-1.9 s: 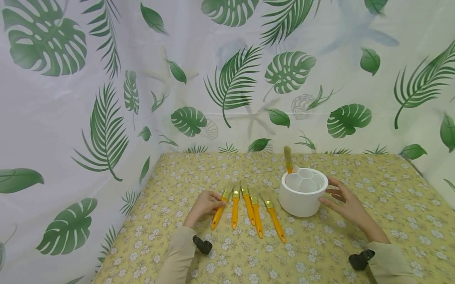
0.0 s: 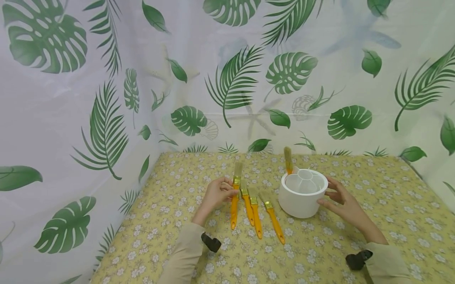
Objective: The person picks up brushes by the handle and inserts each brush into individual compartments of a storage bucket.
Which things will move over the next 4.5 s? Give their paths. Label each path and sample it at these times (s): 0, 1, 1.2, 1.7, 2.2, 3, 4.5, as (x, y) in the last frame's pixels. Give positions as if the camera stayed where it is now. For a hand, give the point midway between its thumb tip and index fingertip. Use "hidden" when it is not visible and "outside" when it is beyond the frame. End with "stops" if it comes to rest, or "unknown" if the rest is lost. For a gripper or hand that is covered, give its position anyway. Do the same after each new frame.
orange-handled paintbrush: (236, 188) (244, 185) (246, 185) (249, 183) (253, 181) (259, 178) (274, 172)
left hand: (242, 185) (250, 183) (251, 183) (255, 181) (258, 180) (263, 178) (277, 173)

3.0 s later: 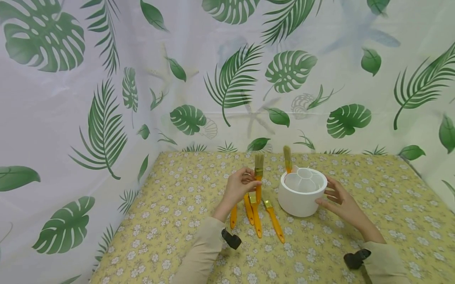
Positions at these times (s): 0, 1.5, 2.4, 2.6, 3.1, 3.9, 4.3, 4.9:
orange-handled paintbrush: (259, 177) (274, 171) (276, 165) (277, 163) (281, 160) (289, 162) (291, 165) (294, 167)
left hand: (263, 177) (277, 172) (279, 166) (279, 164) (283, 161) (291, 163) (292, 166) (294, 169)

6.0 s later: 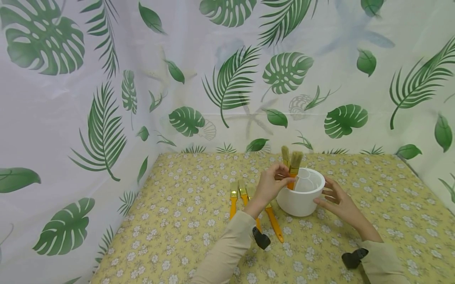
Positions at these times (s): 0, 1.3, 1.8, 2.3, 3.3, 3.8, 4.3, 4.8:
left hand: (294, 174) (285, 174) (280, 176) (275, 176) (269, 178) (265, 180) (260, 181) (256, 182)

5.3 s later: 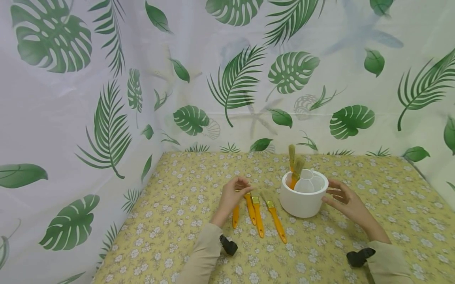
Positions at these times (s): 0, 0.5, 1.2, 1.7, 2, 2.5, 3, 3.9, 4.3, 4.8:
orange-handled paintbrush: (236, 213) (236, 213) (236, 213) (236, 213) (236, 213) (236, 213) (237, 206) (239, 207) stops
left hand: (256, 182) (253, 184) (250, 187) (249, 188) (247, 189) (247, 190) stops

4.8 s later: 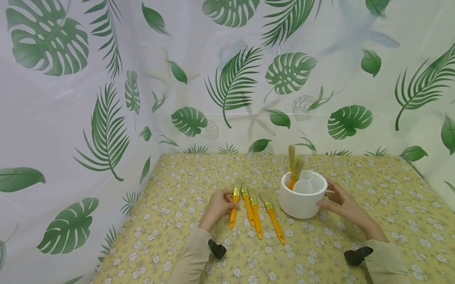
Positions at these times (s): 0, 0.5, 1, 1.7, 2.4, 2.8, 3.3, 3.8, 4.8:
orange-handled paintbrush: (235, 205) (236, 201) (239, 196) (245, 191) (249, 187) (252, 185) (254, 182) (255, 180) (258, 180)
left hand: (243, 193) (244, 190) (248, 188) (252, 184) (256, 182) (258, 180) (260, 179) stops

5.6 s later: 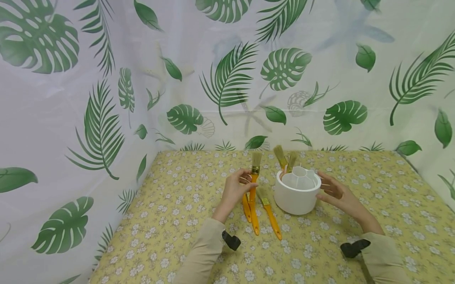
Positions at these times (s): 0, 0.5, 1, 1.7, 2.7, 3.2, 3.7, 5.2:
orange-handled paintbrush: (255, 177) (256, 177) (258, 176) (259, 174) (265, 168) (267, 163) (270, 159) (279, 151)
left hand: (260, 176) (262, 175) (264, 174) (265, 172) (270, 167) (272, 163) (275, 159) (283, 152)

